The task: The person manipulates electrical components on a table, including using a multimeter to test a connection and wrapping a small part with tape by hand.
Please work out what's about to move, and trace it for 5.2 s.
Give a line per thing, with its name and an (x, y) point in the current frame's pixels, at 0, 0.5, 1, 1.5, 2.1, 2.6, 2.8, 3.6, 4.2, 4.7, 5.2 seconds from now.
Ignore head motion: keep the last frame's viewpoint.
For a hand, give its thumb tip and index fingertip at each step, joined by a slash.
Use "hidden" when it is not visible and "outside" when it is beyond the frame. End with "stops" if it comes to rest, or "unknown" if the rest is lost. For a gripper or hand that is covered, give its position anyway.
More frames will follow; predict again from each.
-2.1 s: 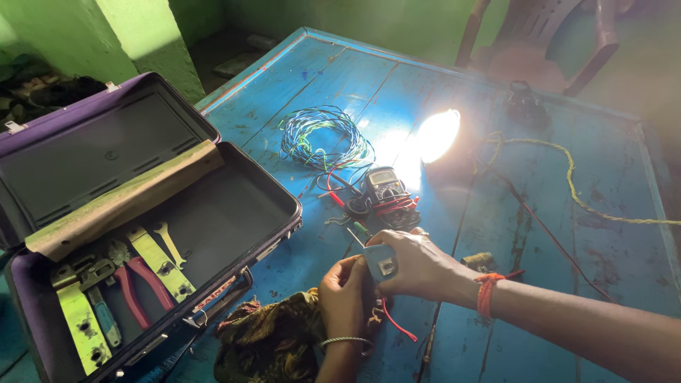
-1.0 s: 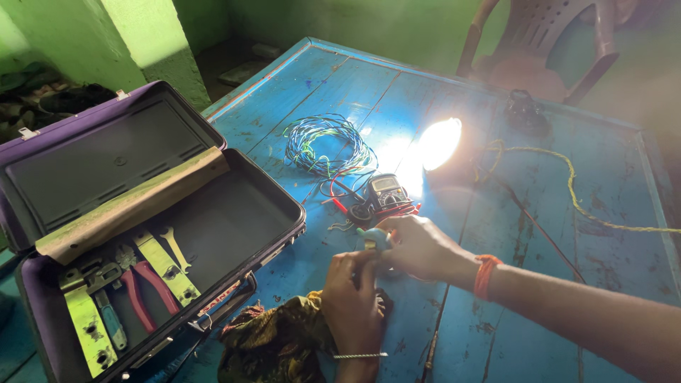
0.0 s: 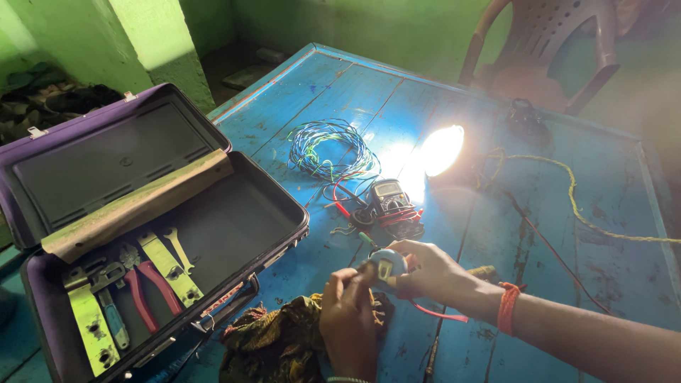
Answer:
small round motor with red wires: (387, 266) (393, 266) (392, 268) (395, 286) (395, 282) (399, 278) (404, 267) (405, 277) (406, 268) (400, 262) (384, 259)
left hand: (368, 283)/(371, 262) (379, 276)/(383, 262) (349, 265)/(351, 264) (361, 267)/(362, 267) (356, 249)/(355, 248) (373, 264)/(374, 256) (389, 276)/(386, 267) (385, 281)/(387, 261) (408, 280)/(408, 279) (408, 279)/(404, 278) (365, 251)/(350, 247)
right hand: (389, 281)/(379, 261) (389, 284)/(390, 259) (401, 288)/(391, 253) (401, 324)/(377, 264) (403, 316)/(380, 263) (402, 318)/(389, 258) (400, 305)/(393, 254) (401, 314)/(390, 257) (396, 304)/(383, 264) (394, 286)/(390, 256) (404, 252)/(390, 256)

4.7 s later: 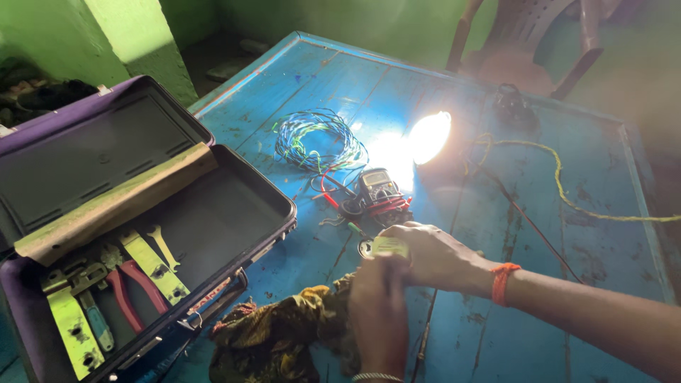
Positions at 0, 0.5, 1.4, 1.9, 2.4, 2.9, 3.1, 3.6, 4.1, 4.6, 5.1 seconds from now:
small round motor with red wires: (390, 250) (375, 247) (381, 257) (391, 246) (402, 251) (396, 249) (386, 239) (397, 246) (403, 264) (406, 261) (388, 240)
left hand: (398, 267)/(395, 266) (356, 240)/(340, 237) (356, 236)/(352, 244) (401, 257)/(390, 263) (377, 240)/(380, 235) (370, 238)/(369, 235) (400, 251)/(397, 248) (412, 259)/(405, 257) (379, 241)/(378, 241) (385, 240)/(385, 245) (378, 255)/(375, 261)
right hand: (384, 275)/(380, 245) (394, 240)/(380, 245) (385, 223)/(367, 244) (393, 216)/(381, 239) (397, 215)/(388, 234) (399, 212)/(384, 235) (397, 219)/(384, 236) (404, 211)/(390, 232) (397, 217)/(397, 231) (405, 219)/(397, 238) (382, 237)/(371, 227)

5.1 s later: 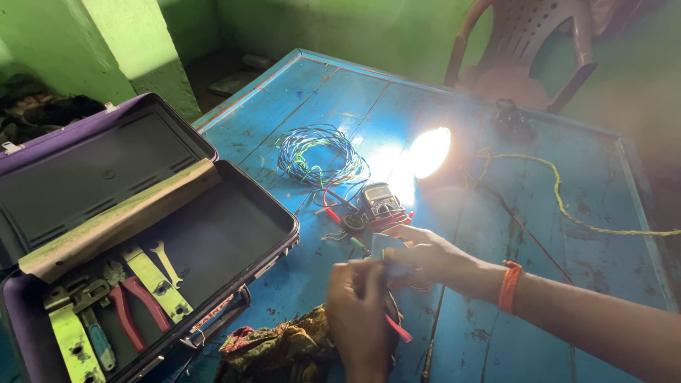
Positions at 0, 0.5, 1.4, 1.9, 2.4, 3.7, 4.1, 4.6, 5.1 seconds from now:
small round motor with red wires: (389, 254) (385, 242) (381, 260) (381, 262) (381, 262) (381, 267) (363, 268) (372, 258) (370, 246)
left hand: (380, 270)/(377, 275) (373, 249)/(373, 247) (359, 261)/(357, 265) (357, 261)/(357, 265) (370, 270)/(367, 272) (369, 255)/(365, 261) (330, 249)/(333, 248) (353, 244)/(357, 245) (322, 251)/(328, 247)
right hand: (384, 252)/(372, 241) (382, 241)/(371, 231) (380, 255)/(383, 237) (379, 256)/(381, 235) (380, 257)/(391, 241) (381, 239)/(366, 242) (368, 255)/(353, 249) (359, 269)/(363, 246) (368, 277)/(363, 219)

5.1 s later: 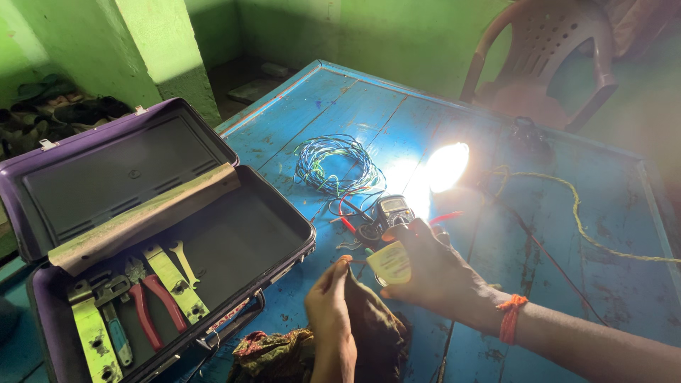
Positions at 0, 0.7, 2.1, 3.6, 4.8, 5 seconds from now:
small round motor with red wires: (390, 264) (400, 287) (393, 296) (429, 312) (430, 309) (437, 308)
left hand: (340, 265)/(345, 261) (384, 264)/(385, 261) (355, 251)/(361, 253) (391, 285)/(400, 277) (399, 283)/(402, 278) (411, 289)/(409, 288)
right hand: (387, 295)/(384, 235) (418, 304)/(382, 240) (382, 301)/(393, 285) (399, 277)/(399, 281) (405, 274)/(404, 275) (414, 273)/(412, 275)

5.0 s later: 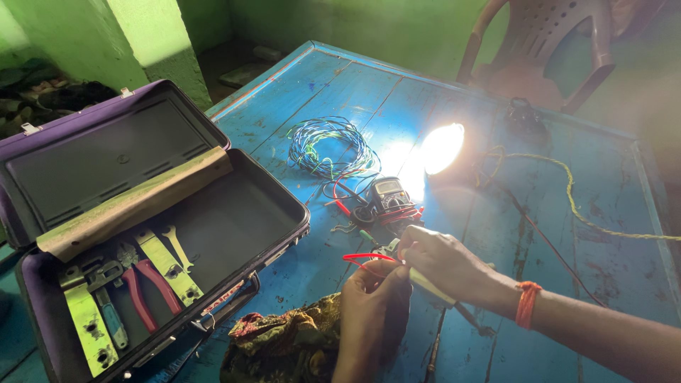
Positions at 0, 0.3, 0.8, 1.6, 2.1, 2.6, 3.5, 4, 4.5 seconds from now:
small round motor with red wires: (430, 285) (440, 285) (439, 302) (453, 269) (394, 254) (412, 232) (404, 213) (416, 202) (407, 212)
dark patterned rag: (295, 342) (292, 345) (321, 339) (330, 347) (305, 340) (303, 339) (343, 332) (348, 327) (348, 329)
left hand: (404, 267)/(403, 266) (407, 277)/(408, 272) (364, 259)/(374, 268) (381, 282)/(386, 287) (435, 280)/(436, 276) (411, 297)/(405, 292) (370, 294)/(368, 286) (364, 275)/(378, 251) (384, 276)/(381, 280)
right hand: (407, 252)/(406, 254) (409, 266)/(407, 281) (409, 267)/(417, 276) (416, 236)/(430, 234) (419, 239)/(402, 270) (429, 233)/(420, 236) (415, 221)/(417, 213) (419, 208)/(409, 205) (417, 223)/(416, 207)

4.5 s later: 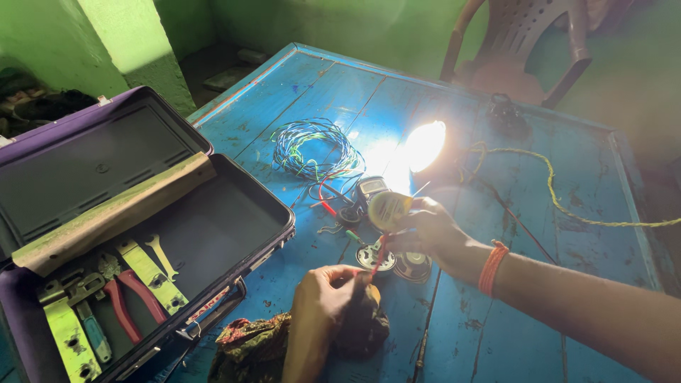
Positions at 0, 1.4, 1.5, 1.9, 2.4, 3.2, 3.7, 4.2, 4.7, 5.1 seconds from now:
small round motor with red wires: (389, 211) (360, 240) (358, 239) (356, 248) (359, 246) (363, 246) (367, 237) (393, 207) (392, 216) (372, 245)
dark patterned rag: (332, 330) (291, 340) (290, 341) (293, 339) (287, 342) (289, 343) (291, 341) (293, 339) (333, 327) (284, 337)
left hand: (367, 275)/(365, 279) (364, 268)/(366, 269) (368, 267)/(365, 263) (372, 274)/(370, 275) (365, 277)/(359, 271) (374, 275)/(379, 280) (380, 269)/(387, 276) (387, 267)/(395, 271) (335, 275)/(324, 281) (382, 281)/(379, 270)
right hand: (399, 221)/(398, 205) (372, 251)/(367, 222) (370, 247)/(367, 220) (369, 254)/(365, 225) (373, 255)/(369, 226) (376, 251)/(370, 222) (380, 241)/(379, 216) (407, 208)/(403, 199) (404, 220)/(404, 206) (383, 242)/(366, 243)

